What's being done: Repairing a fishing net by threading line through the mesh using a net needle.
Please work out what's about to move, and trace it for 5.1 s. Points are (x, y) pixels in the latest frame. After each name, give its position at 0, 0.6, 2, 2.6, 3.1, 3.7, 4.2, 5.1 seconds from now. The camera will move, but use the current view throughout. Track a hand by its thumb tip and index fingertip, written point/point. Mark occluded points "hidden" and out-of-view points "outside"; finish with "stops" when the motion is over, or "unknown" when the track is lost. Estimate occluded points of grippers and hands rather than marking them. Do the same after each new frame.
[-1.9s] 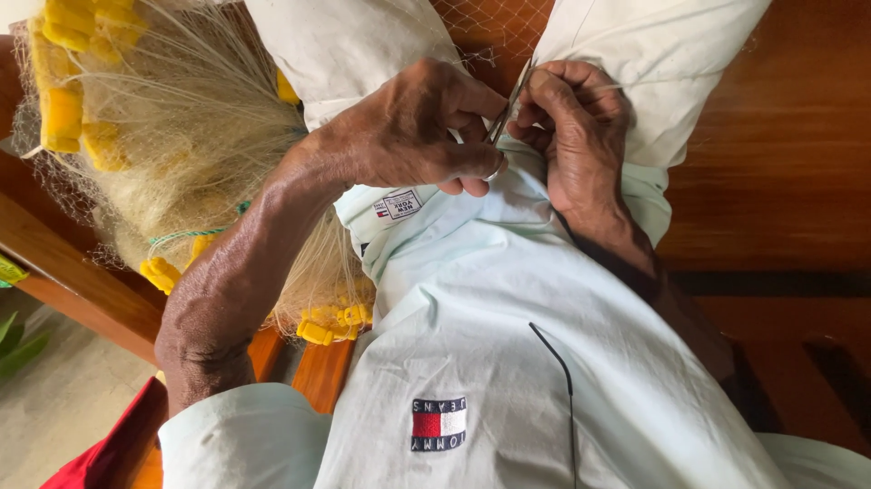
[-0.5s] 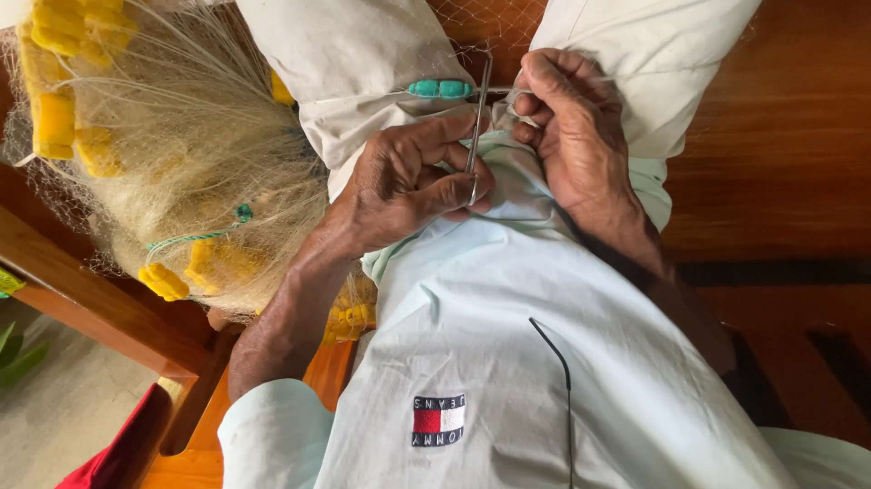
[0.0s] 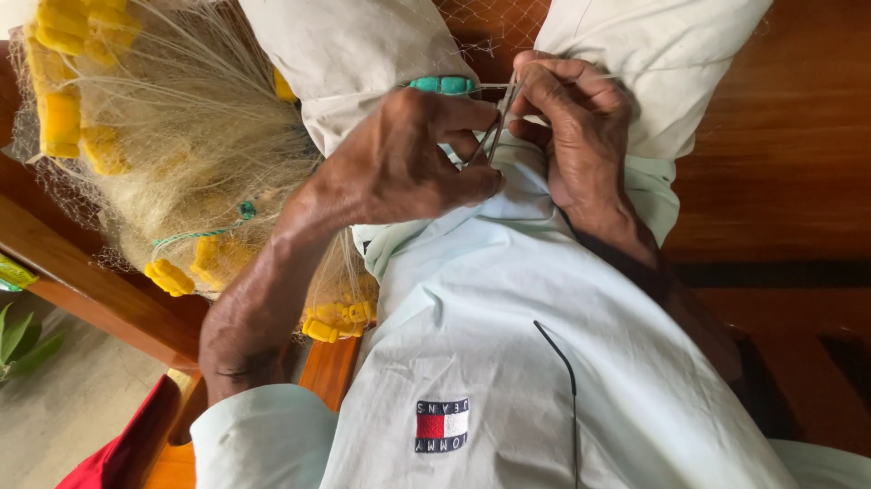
small metal scissors: (497, 129) (503, 115) (483, 158) (511, 130) (509, 122) (500, 123) (460, 150) (495, 119)
left hand: (491, 178)/(467, 173) (479, 166)/(482, 151) (481, 215)/(493, 143) (497, 185)/(489, 170) (486, 174)/(486, 161) (484, 168)/(478, 159) (455, 189)/(484, 130) (470, 149)/(512, 101)
right hand: (527, 71)/(525, 65) (528, 65)/(526, 67) (559, 69)/(544, 62) (549, 73)/(535, 77) (544, 71)/(530, 76) (536, 71)/(528, 76) (498, 75)/(499, 41) (510, 73)/(499, 78)

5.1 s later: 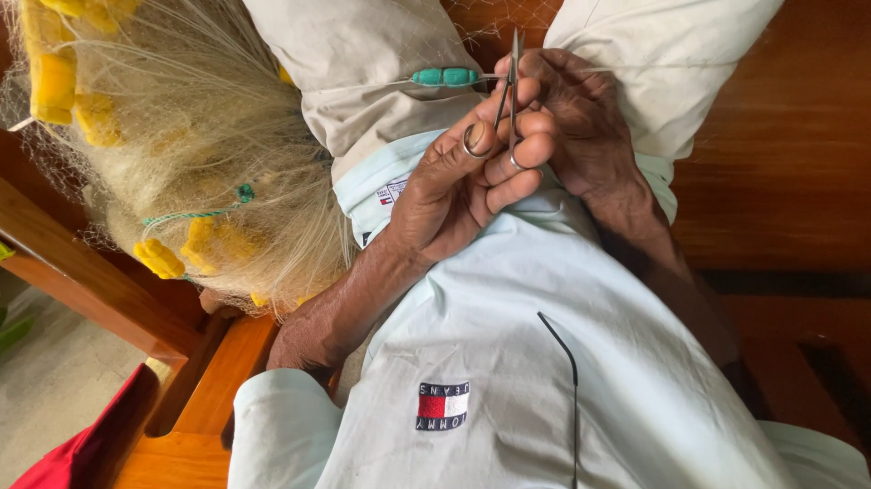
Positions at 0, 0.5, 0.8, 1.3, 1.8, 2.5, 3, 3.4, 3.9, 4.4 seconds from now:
small metal scissors: (510, 105) (509, 96) (509, 93) (491, 152) (436, 102) (479, 86) (476, 85) (483, 73) (485, 70) (409, 92)
left hand: (486, 132)/(526, 90) (492, 127)/(525, 84) (497, 129)/(525, 81) (483, 198)/(506, 148) (435, 162)/(440, 92) (463, 148)/(472, 96) (462, 149)/(469, 93) (461, 148)/(472, 80) (442, 150)/(469, 73) (409, 147)/(408, 85)
right hand: (526, 61)/(513, 67) (520, 69)/(514, 65) (521, 83)/(517, 64) (519, 32)/(495, 25) (482, 45)/(476, 36) (475, 46)/(477, 47) (480, 42)/(480, 48) (478, 37)/(481, 46) (481, 33)/(480, 44) (490, 73)/(488, 67)

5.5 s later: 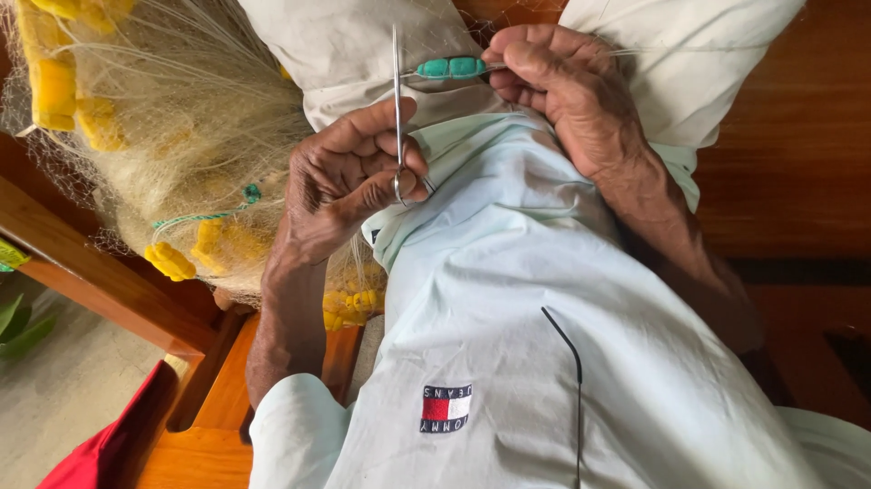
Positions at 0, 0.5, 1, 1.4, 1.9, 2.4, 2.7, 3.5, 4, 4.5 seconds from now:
small metal scissors: (399, 122) (439, 148) (445, 138) (442, 135) (442, 136) (459, 116) (459, 110) (461, 94) (464, 94) (444, 111)
left hand: (407, 178)/(410, 109) (431, 202)/(446, 138) (437, 203)/(444, 134) (434, 207)/(445, 140) (438, 206)/(448, 145) (447, 172)/(445, 159) (442, 163)/(410, 148) (441, 140)/(424, 134) (439, 145)/(422, 133) (425, 158)/(397, 149)
right hand: (515, 54)/(496, 45) (506, 55)/(500, 49) (509, 39)/(503, 40) (539, 30)/(525, 55) (500, 28)/(495, 32) (508, 46)/(506, 50) (512, 44)/(511, 51) (508, 44)/(506, 57) (513, 44)/(509, 53) (520, 43)/(514, 45)

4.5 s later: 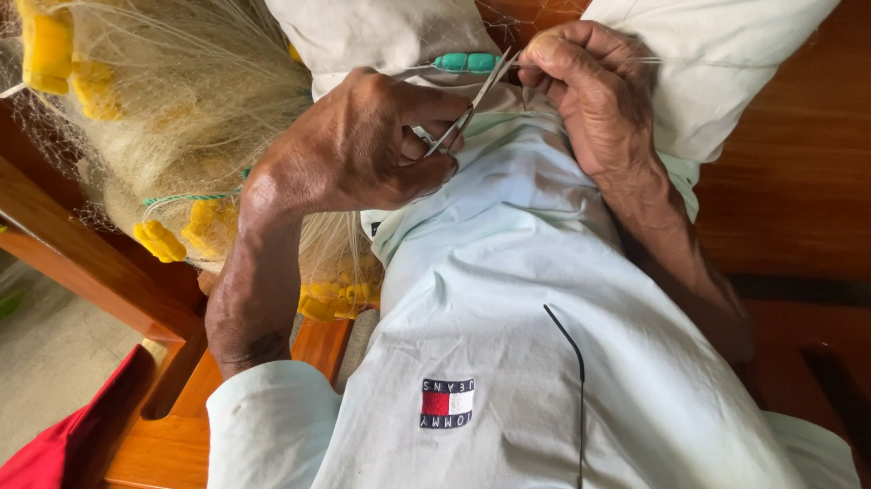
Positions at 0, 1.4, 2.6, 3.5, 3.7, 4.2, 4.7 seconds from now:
small metal scissors: (468, 114) (490, 85) (493, 88) (487, 114) (501, 100) (487, 77) (502, 93)
left hand: (444, 159)/(419, 148) (465, 128)/(447, 127) (439, 131)/(468, 130) (484, 183)/(502, 105) (489, 168)/(508, 109) (483, 136)/(481, 90) (484, 156)/(473, 139)
right hand: (543, 51)/(536, 52) (545, 52)/(544, 49) (545, 55)/(540, 51) (511, 28)/(502, 24) (514, 37)/(509, 38) (511, 24)/(502, 18) (511, 37)/(508, 37)

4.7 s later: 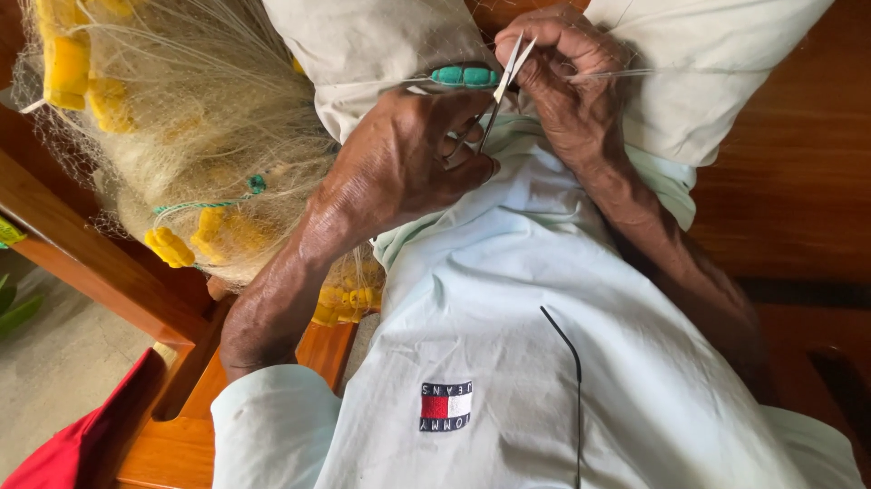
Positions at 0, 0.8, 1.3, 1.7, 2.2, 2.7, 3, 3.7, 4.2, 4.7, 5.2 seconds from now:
small metal scissors: (497, 99) (496, 85) (480, 89) (411, 100) (401, 97) (403, 101) (405, 107) (470, 124) (475, 121) (468, 125) (405, 112)
left hand: (480, 160)/(468, 143) (472, 142)/(465, 138) (461, 144)/(481, 126) (424, 153)/(429, 93) (415, 146)/(416, 92) (419, 147)/(420, 94) (414, 162)/(418, 104) (467, 181)/(440, 173) (458, 163)/(444, 163) (455, 166)/(450, 165) (415, 161)/(412, 107)
right hand: (504, 45)/(502, 44) (502, 38)/(501, 47) (507, 38)/(502, 42) (507, 44)/(507, 41) (508, 44)/(489, 46) (507, 67)/(508, 63) (516, 69)/(514, 66) (520, 70)/(515, 68) (518, 71)/(515, 74) (515, 71)/(511, 63) (495, 43)/(497, 50)

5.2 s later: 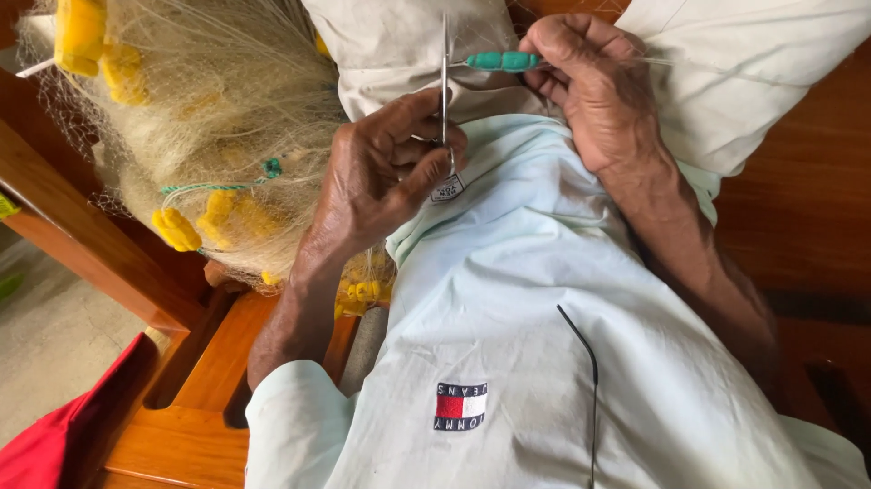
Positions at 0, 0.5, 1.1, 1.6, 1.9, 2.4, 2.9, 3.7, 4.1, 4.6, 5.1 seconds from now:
small metal scissors: (445, 98) (455, 104) (464, 117) (446, 118) (445, 148) (450, 131) (453, 144) (493, 163) (494, 157) (483, 142) (480, 146)
net line with green float: (501, 61) (505, 61) (503, 61) (492, 86) (489, 85) (494, 75) (494, 77) (493, 68) (497, 69) (492, 87) (490, 89)
left hand: (453, 150)/(451, 93) (451, 164)/(460, 110) (451, 172)/(452, 152) (436, 177)/(453, 126) (444, 207)/(449, 142) (454, 181)/(459, 129) (453, 202)/(465, 137) (488, 224)/(497, 166) (493, 217)/(501, 160) (488, 199)/(497, 138) (489, 196)/(500, 162)
right hand: (540, 32)/(539, 39) (552, 30)/(551, 39) (539, 41)/(536, 41) (512, 88)/(515, 81) (510, 78)/(512, 71) (514, 63)/(517, 59) (515, 36)/(507, 47) (527, 46)/(535, 65) (536, 34)/(536, 45) (528, 48)/(529, 66) (529, 49)/(532, 67)

